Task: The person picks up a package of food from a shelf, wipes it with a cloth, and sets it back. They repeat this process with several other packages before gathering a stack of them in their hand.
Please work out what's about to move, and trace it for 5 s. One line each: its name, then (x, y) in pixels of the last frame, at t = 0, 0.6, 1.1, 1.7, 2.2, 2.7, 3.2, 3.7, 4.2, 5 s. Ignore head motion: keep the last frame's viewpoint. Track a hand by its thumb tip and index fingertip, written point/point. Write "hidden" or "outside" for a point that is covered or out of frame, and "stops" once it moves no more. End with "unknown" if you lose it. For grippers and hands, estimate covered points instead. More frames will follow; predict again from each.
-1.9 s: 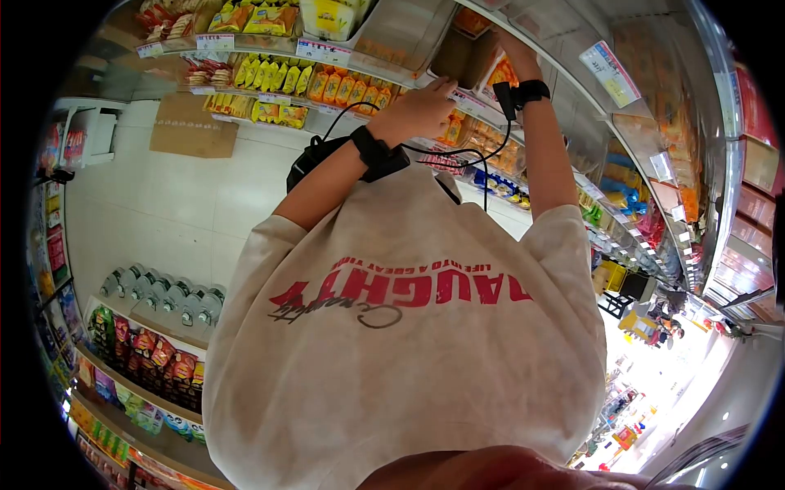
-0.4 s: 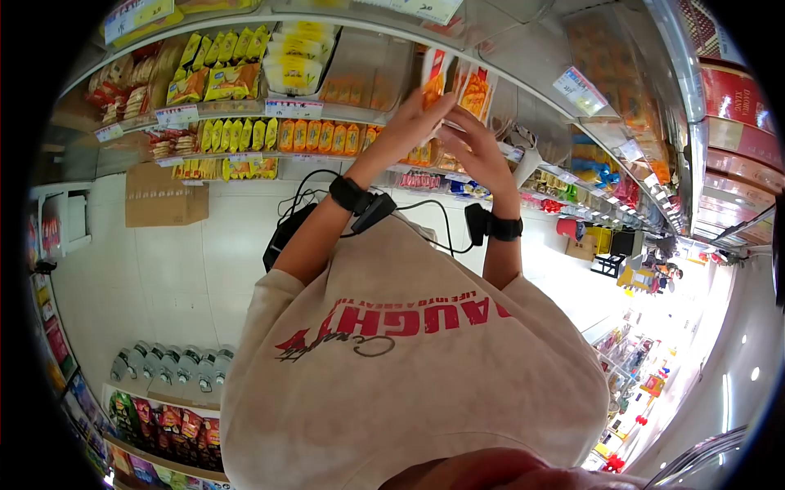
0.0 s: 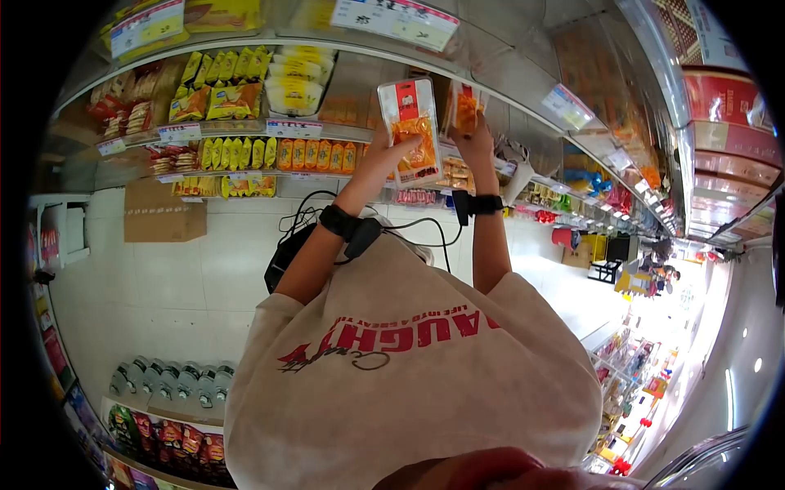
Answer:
stack of orange-and-white snack packets: (411, 129) (402, 122) (390, 120) (398, 128) (411, 132) (427, 204) (401, 210) (345, 222) (351, 215) (344, 219)
orange-and-white snack packet: (465, 108) (462, 113) (472, 111) (469, 116) (489, 121) hidden hidden hidden hidden hidden
left hand: (416, 135)/(416, 129) (414, 123)/(414, 115) (405, 120)/(412, 109) (413, 132)/(417, 119) (424, 115)/(422, 114) (441, 201)/(427, 186) (409, 194)/(401, 180) (358, 218)/(355, 202) (349, 201)/(352, 189) (356, 215)/(352, 198)
right hand: (453, 129)/(477, 110) (458, 120)/(467, 102) (480, 116)/(486, 114) (462, 123)/(477, 110) (493, 125)/(498, 106) (458, 129)/(479, 105) (466, 175)/(482, 135) (460, 99)/(480, 83) (450, 185)/(456, 160) (472, 115)/(482, 99)

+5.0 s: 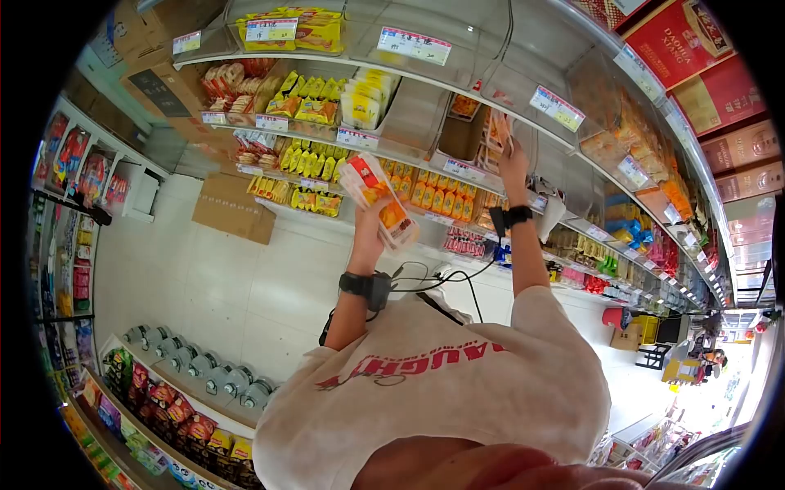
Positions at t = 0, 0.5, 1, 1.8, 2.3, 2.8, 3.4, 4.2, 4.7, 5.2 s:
stack of orange-and-white snack packets: (379, 200) (393, 201) (370, 193) (388, 194) (377, 190) (404, 192) (277, 272) (421, 181) (395, 192) (419, 169)
left hand: (388, 196)/(389, 186) (400, 197)/(406, 191) (377, 190)/(379, 180) (398, 194)/(398, 181) (379, 182)/(385, 175) (402, 181)/(407, 172) (274, 266)/(277, 256) (422, 176)/(423, 172) (404, 194)/(398, 183) (417, 171)/(428, 171)
right hand: (501, 146)/(511, 134) (441, 207)/(438, 191) (499, 137)/(507, 136) (488, 135)/(501, 128) (416, 222)/(404, 206) (479, 133)/(483, 123) (468, 176)/(467, 169) (450, 222)/(443, 208) (493, 146)/(496, 136) (439, 218)/(432, 205)

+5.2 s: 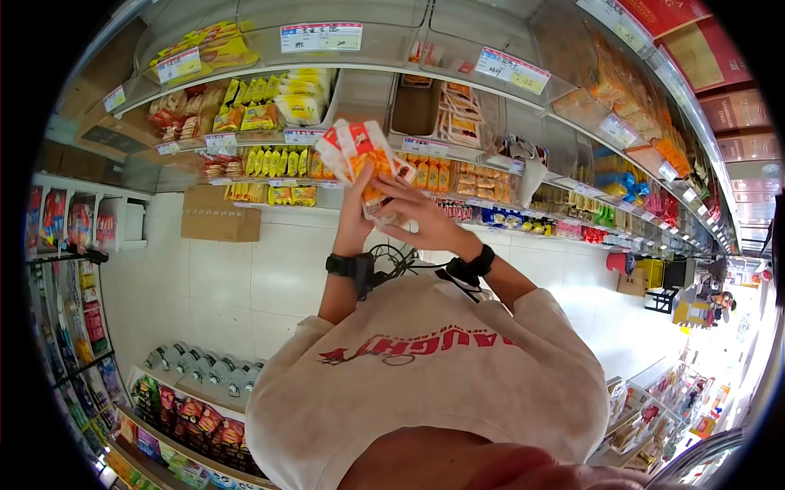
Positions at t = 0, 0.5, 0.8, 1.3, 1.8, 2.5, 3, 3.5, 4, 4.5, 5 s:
stack of orange-and-white snack packets: (364, 165) (357, 179) (366, 170) (353, 174) (362, 170) (323, 180) (301, 245) (315, 303) (344, 327) (362, 338) (319, 329)
orange-and-white snack packet: hidden hidden hidden hidden hidden hidden hidden hidden (392, 198) (398, 191) (388, 219)
left hand: (364, 167)/(378, 161) (369, 182)/(362, 167) (376, 169)/(371, 157) (361, 175)/(357, 162) (371, 168)/(365, 154) (333, 192)/(332, 175) (307, 253)/(301, 242) (319, 305)/(318, 299) (341, 329)/(352, 324) (357, 341)/(369, 337) (321, 332)/(321, 325)
right hand: (392, 217)/(382, 205) (447, 116)/(459, 89) (472, 119)/(475, 112) (448, 107)/(458, 90) (453, 145)/(452, 134) (356, 227)/(344, 196) (316, 255)/(315, 240) (341, 241)/(341, 250) (394, 205)/(400, 207) (396, 203)/(405, 200) (391, 220)/(391, 222)

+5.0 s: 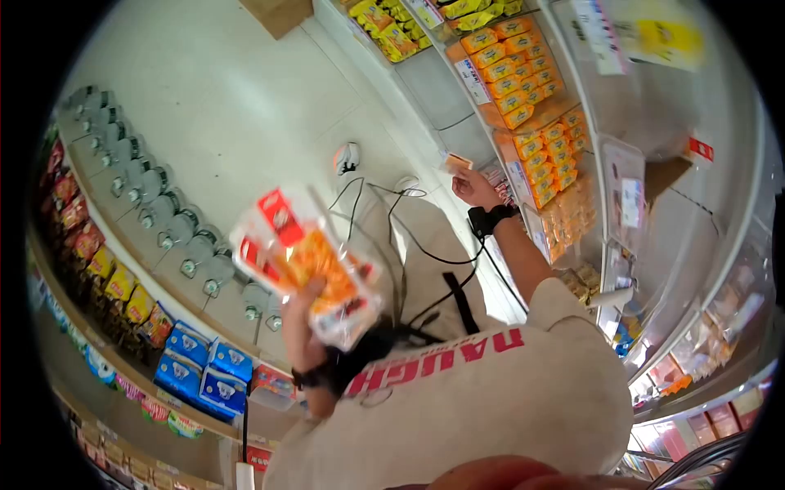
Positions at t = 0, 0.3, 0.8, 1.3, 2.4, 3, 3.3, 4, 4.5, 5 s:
stack of orange-and-white snack packets: (309, 266) (281, 241) (279, 300) (353, 481) (111, 399) (145, 439) outside (642, 341) (697, 270) (682, 238)
orange-and-white snack packet: (457, 164) (462, 201) (533, 288) (494, 340) (411, 378) (476, 363) (522, 350) (595, 349) (651, 221) (661, 219)
left hand: (316, 282)/(312, 252) (311, 278)/(300, 194) (321, 363)/(305, 208) outside/(369, 462) (112, 409)/(108, 383) (166, 460)/(148, 419) outside/(445, 487) (641, 361)/(643, 322) (701, 289)/(696, 259) (696, 264)/(688, 246)
right hand: (458, 168)/(455, 169) (470, 204)/(466, 184) (550, 293)/(539, 289) (501, 351)/(501, 345) (419, 385)/(417, 366) (483, 373)/(483, 358) (525, 364)/(529, 348) (594, 364)/(600, 346) (653, 232)/(658, 229) (673, 262)/(658, 239)

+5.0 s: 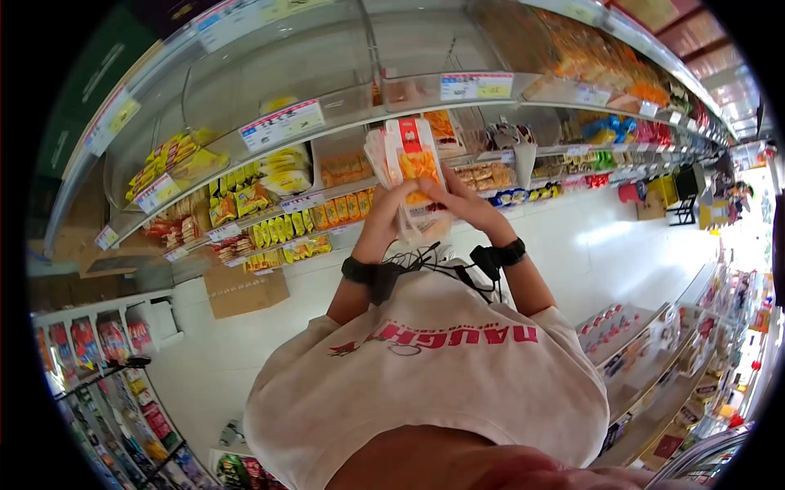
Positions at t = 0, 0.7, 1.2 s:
stack of orange-and-white snack packets: (411, 171) (504, 170) (525, 170)
left hand: (414, 181)/(417, 165) (484, 144)/(496, 150) (532, 175)/(526, 170)
right hand: (428, 182)/(432, 165) (511, 178)/(510, 157) (532, 194)/(544, 169)

